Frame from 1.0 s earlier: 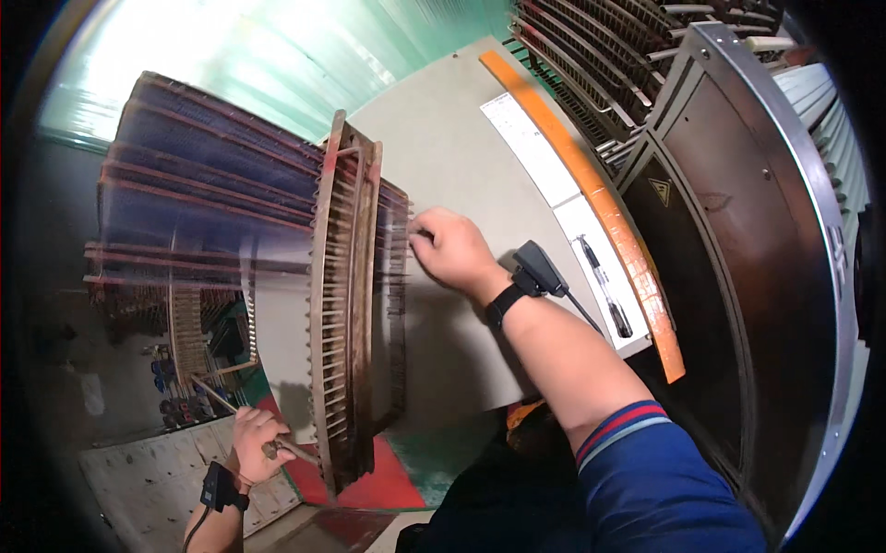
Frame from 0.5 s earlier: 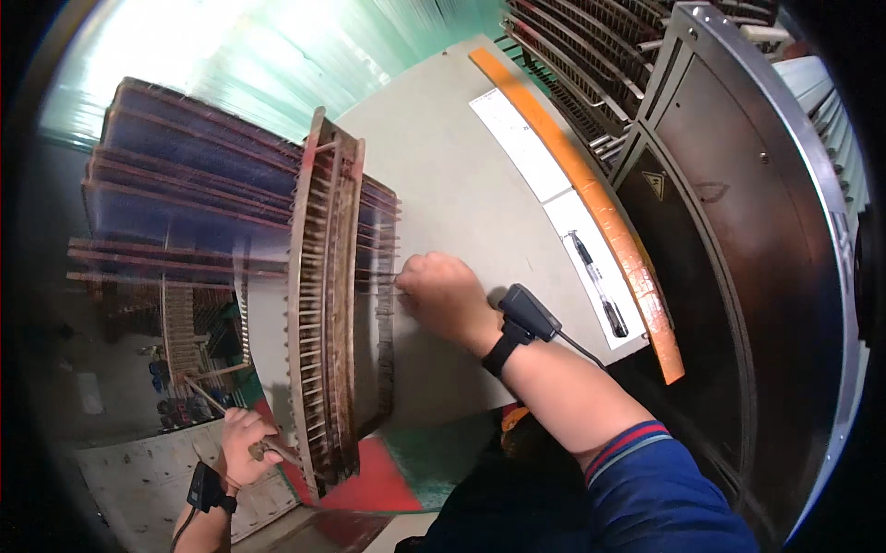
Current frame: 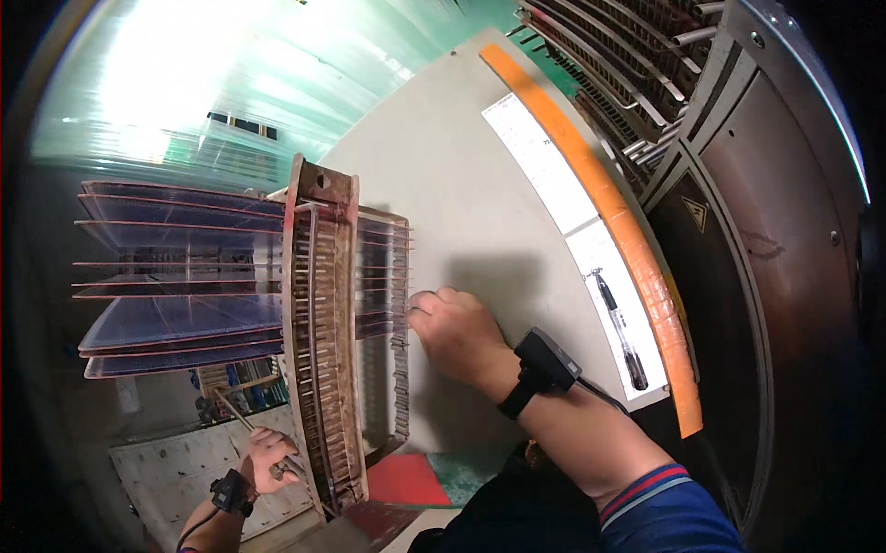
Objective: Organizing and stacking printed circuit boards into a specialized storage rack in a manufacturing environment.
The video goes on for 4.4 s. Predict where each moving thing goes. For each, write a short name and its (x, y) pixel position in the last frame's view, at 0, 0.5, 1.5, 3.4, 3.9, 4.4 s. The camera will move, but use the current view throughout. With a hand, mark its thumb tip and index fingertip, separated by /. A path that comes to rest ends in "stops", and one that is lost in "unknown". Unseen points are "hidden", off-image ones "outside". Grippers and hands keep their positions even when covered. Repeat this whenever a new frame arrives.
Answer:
metal slotted rack with blue circuit boards: (293, 315) (273, 354) (192, 449) (507, 170) (369, 252) (360, 264)
left hand: (303, 479)/(293, 454) (306, 475)/(297, 446) (359, 425)/(361, 412) (287, 368)/(285, 361) (298, 311)/(293, 303) (288, 310)/(280, 303)
right hand: (425, 326)/(424, 329) (429, 315)/(418, 313) (339, 452)/(348, 441) (529, 434)/(541, 464) (357, 417)/(376, 405) (321, 411)/(371, 412)

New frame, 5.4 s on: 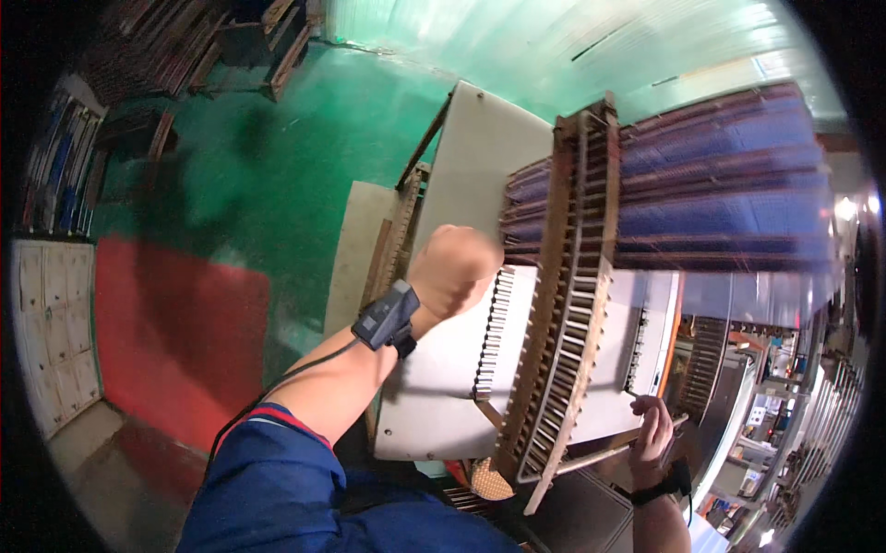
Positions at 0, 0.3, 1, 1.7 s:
metal slotted rack with blue circuit boards: (588, 283) (595, 303) (694, 456) (699, 407)
left hand: (491, 266)/(493, 263) (454, 246)/(463, 242) (421, 494)/(419, 485) (644, 397)/(652, 365)
right hand: (656, 406)/(641, 403) (645, 408)/(641, 401) (687, 516)/(685, 511) (549, 480)/(550, 472)

